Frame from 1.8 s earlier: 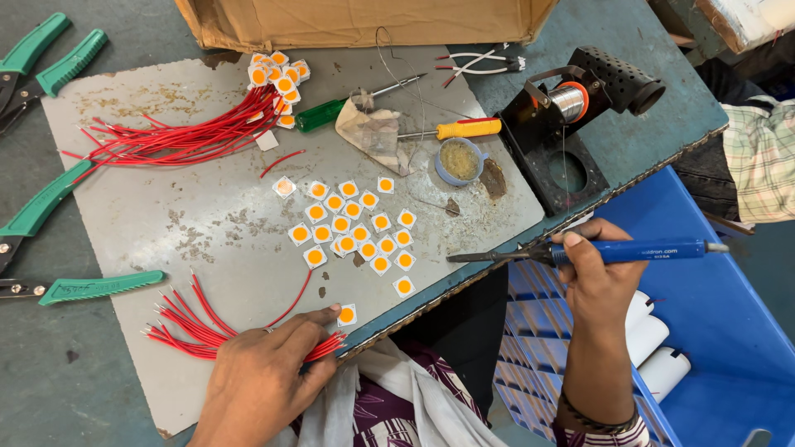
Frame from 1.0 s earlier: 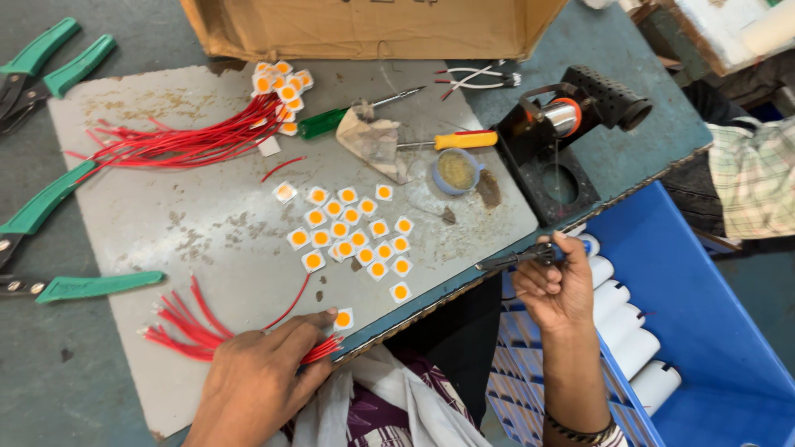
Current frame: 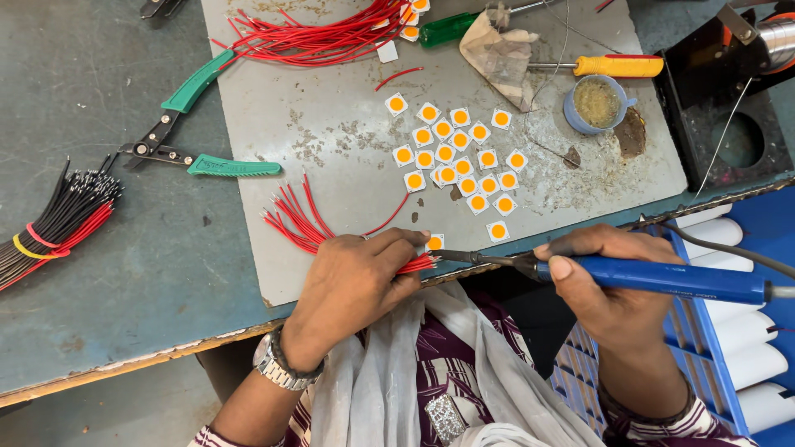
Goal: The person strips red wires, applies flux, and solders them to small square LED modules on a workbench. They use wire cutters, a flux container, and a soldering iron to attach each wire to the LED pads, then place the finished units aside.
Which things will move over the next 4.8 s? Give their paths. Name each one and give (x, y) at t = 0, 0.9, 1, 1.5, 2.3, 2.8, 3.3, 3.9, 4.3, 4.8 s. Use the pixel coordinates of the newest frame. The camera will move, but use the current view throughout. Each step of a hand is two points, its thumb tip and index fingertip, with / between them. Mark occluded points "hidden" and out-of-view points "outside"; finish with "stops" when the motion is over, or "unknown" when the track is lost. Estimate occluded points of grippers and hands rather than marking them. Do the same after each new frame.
blue soldering iron: (609, 272) (612, 273) (606, 272) (615, 265) (609, 262) (615, 265) (624, 263) (521, 185) (424, 178) (476, 207)
small bunch of red wires: (335, 246) (336, 249) (336, 249) (336, 251) (337, 248) (339, 248) (337, 248) (233, 254) (225, 257) (308, 242)
square LED module: (415, 181) (415, 181) (415, 181) (415, 181) (415, 181) (415, 181) (415, 181) (292, 149) (265, 140) (269, 141)
square LED module: (435, 243) (435, 243) (435, 243) (435, 243) (435, 243) (435, 243) (435, 243) (333, 189) (309, 157) (291, 148)
square LED module: (404, 156) (404, 156) (404, 156) (404, 156) (404, 156) (404, 156) (404, 156) (404, 156) (402, 178) (434, 228)
left hand: (420, 280)/(407, 257) (422, 279)/(410, 258) (422, 279)/(408, 261) (424, 279)/(412, 257) (424, 278)/(412, 256) (425, 276)/(412, 258) (425, 279)/(410, 261) (326, 225)/(313, 215) (311, 218)/(302, 209) (389, 251)/(388, 232)
right hand: (552, 257)/(550, 250) (548, 253)/(549, 248) (542, 253)/(543, 248) (558, 244)/(556, 240) (549, 244)/(550, 240) (559, 245)/(556, 241) (579, 247)/(573, 243) (489, 203)/(487, 170) (431, 211)/(408, 171) (447, 236)/(461, 205)

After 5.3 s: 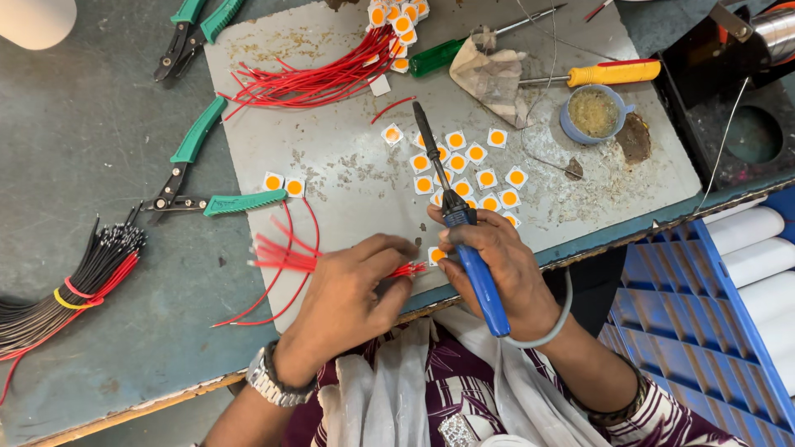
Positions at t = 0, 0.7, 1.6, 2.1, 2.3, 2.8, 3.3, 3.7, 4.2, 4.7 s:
blue soldering iron: (463, 236) (564, 241) (603, 279) (610, 301) (599, 299) (615, 290) (574, 247) (492, 241) (488, 226) (490, 234)
small bunch of red wires: (323, 263) (340, 256) (340, 258) (342, 260) (343, 260) (342, 261) (337, 261) (313, 274) (335, 279) (347, 272)
square LED module: (437, 256) (438, 259) (438, 259) (438, 259) (438, 259) (438, 259) (435, 240) (401, 192) (426, 214) (426, 214)
square LED module: (501, 253) (501, 253) (501, 253) (501, 253) (501, 253) (501, 253) (501, 253) (465, 255) (456, 255) (452, 258)
left hand: (404, 281)/(405, 267) (420, 286)/(419, 265) (419, 290)/(417, 266) (424, 290)/(417, 272) (426, 290)/(419, 273) (426, 291)/(419, 272) (418, 277)/(412, 258) (391, 246)/(387, 234) (414, 286)/(412, 270) (421, 295)/(416, 282)
right hand: (442, 265)/(450, 238) (552, 258)/(562, 213) (555, 257)/(549, 256) (546, 277)/(550, 270) (539, 279)/(540, 273) (568, 271)/(564, 262) (532, 265)/(550, 236) (468, 269)/(479, 243) stops

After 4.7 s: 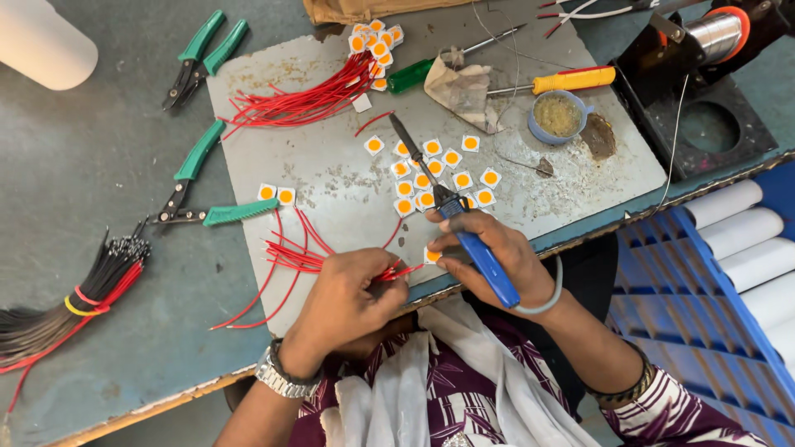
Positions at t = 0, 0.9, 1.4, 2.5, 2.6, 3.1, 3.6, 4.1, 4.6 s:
blue soldering iron: (460, 223) (462, 226) (479, 225) (552, 269) (544, 271) (545, 254) (556, 239) (468, 178) (431, 185)
small bunch of red wires: (329, 264) (336, 257) (331, 263) (329, 260) (329, 259) (327, 257) (326, 255) (327, 253) (245, 267)
square LED module: (405, 206) (405, 206) (405, 206) (405, 206) (405, 206) (405, 206) (405, 206) (405, 206) (300, 180)
square LED module: (432, 255) (428, 260) (428, 260) (428, 260) (428, 260) (428, 260) (428, 260) (428, 260) (339, 194)
left hand: (399, 285)/(394, 273) (411, 287)/(411, 264) (406, 289)/(411, 261) (403, 291)/(407, 265) (403, 290)/(410, 263) (399, 289)/(406, 262) (397, 289)/(401, 263) (394, 289)/(397, 266) (318, 236)/(316, 226)
right hand: (442, 262)/(449, 227) (442, 270)/(448, 230) (466, 245)/(462, 215) (497, 261)/(503, 256) (491, 268)/(499, 264) (493, 251)/(503, 247) (516, 236)/(523, 229) (449, 198)/(444, 172) (439, 212)/(414, 186)

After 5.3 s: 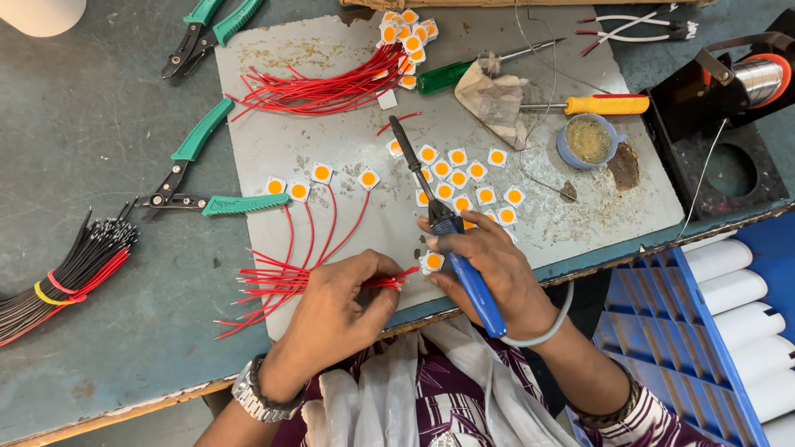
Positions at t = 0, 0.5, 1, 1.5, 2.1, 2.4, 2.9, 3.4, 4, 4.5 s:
blue soldering iron: (452, 242) (460, 237) (473, 260) (519, 264) (593, 311) (579, 311) (576, 321) (588, 299) (528, 232) (468, 237)
small bunch of red wires: (311, 282) (313, 283) (328, 279) (328, 277) (324, 279) (327, 280) (327, 280) (329, 285) (285, 298) (284, 296)
square LED module: (322, 174) (322, 174) (322, 174) (322, 174) (322, 174) (322, 174) (322, 174) (322, 174) (296, 181) (294, 180)
square LED module: (369, 179) (369, 179) (369, 179) (369, 179) (369, 179) (369, 179) (369, 179) (369, 179) (357, 197) (335, 178)
square LED module: (432, 261) (434, 256) (435, 283) (430, 284) (430, 284) (430, 284) (430, 284) (430, 284) (390, 213) (342, 196)
left hand: (391, 290)/(393, 277) (392, 303)/(392, 288) (406, 322)/(400, 301) (411, 318)/(407, 290) (411, 317)/(404, 296) (410, 319)/(402, 298) (411, 322)/(401, 298) (407, 322)/(402, 301) (363, 263)/(357, 250) (353, 274)/(362, 252)
right hand: (436, 280)/(438, 247) (433, 274)/(446, 238) (442, 299)/(454, 260) (501, 288)/(509, 245) (563, 304)/(558, 292) (531, 305)/(535, 288) (531, 312)/(538, 294) (563, 287)/(559, 275) (513, 263)/(515, 235) (445, 270)/(453, 238)

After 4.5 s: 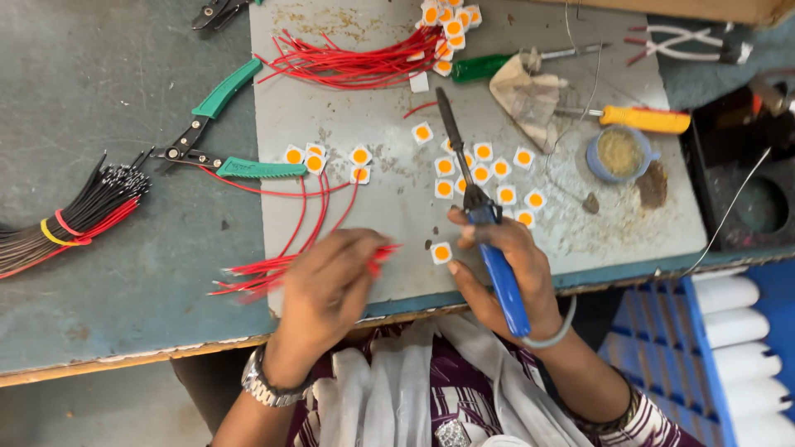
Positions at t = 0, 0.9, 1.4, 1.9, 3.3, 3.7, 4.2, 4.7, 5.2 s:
blue soldering iron: (487, 233) (463, 241) (596, 302) (572, 302) (424, 145) (500, 231) (468, 224) (452, 223) (488, 237)
small bunch of red wires: (292, 267) (326, 251) (324, 251) (323, 254) (270, 273) (270, 267) (299, 257) (306, 251) (319, 250)
square LED module: (441, 252) (431, 262) (428, 262) (428, 262) (353, 160) stops
square LED module: (422, 133) (422, 133) (422, 133) (422, 133) (418, 152) (435, 245) (434, 245) (425, 250) (425, 250)
square LED module: (445, 189) (445, 189) (445, 189) (445, 189) (445, 189) (457, 235) (456, 234) stops
left hand: (364, 255)/(377, 234) (411, 294)/(410, 265) (411, 298)/(405, 270) (408, 299)/(402, 270) (353, 224)/(347, 212) (345, 235)/(347, 219) (379, 270)/(381, 255) (391, 279)/(388, 263) (406, 289)/(404, 258)
right hand: (457, 264)/(472, 233) (444, 263)/(450, 240) (608, 291)/(601, 274) (534, 293)/(539, 281) (436, 186)/(408, 140) (468, 252)/(483, 233) (444, 249)/(453, 222) (429, 264)/(434, 234) (467, 256)/(469, 226)

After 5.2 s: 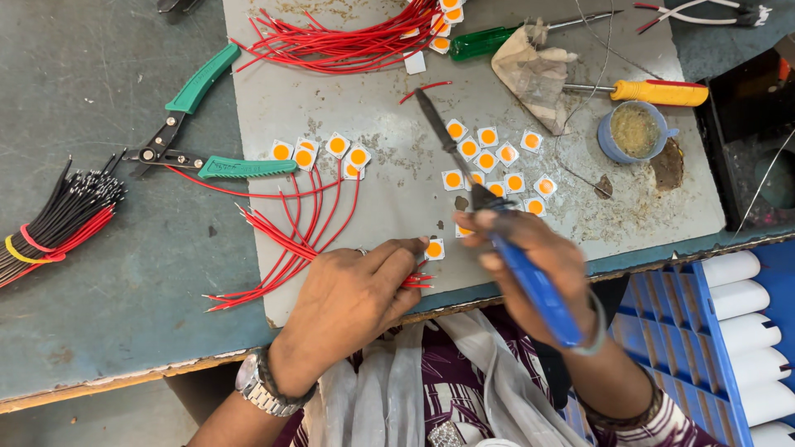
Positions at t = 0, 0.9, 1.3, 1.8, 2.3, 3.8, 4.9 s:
blue soldering iron: (503, 233) (609, 301) (609, 310) (618, 295) (520, 224) (484, 216) (639, 291)
small bunch of red wires: (317, 256) (320, 259) (321, 257) (320, 255) (281, 281) (317, 259) (331, 255)
square LED module: (434, 250) (434, 250) (434, 250) (434, 250) (408, 176) (391, 139) (391, 139)
square LED module: (463, 228) (463, 228) (463, 228) (463, 228) (492, 223) (457, 233) (450, 242)
left hand: (414, 293)/(410, 259) (411, 289)/(403, 269) (414, 290)/(402, 274) (414, 289)/(402, 274) (372, 239)/(371, 223) (423, 264)/(425, 252) (426, 270)/(419, 265)
right hand: (480, 254)/(481, 223) (552, 291)/(553, 274) (542, 295)/(537, 279) (561, 282)/(557, 262) (499, 238)/(503, 210) (462, 247)/(469, 216) (601, 281)/(599, 266)

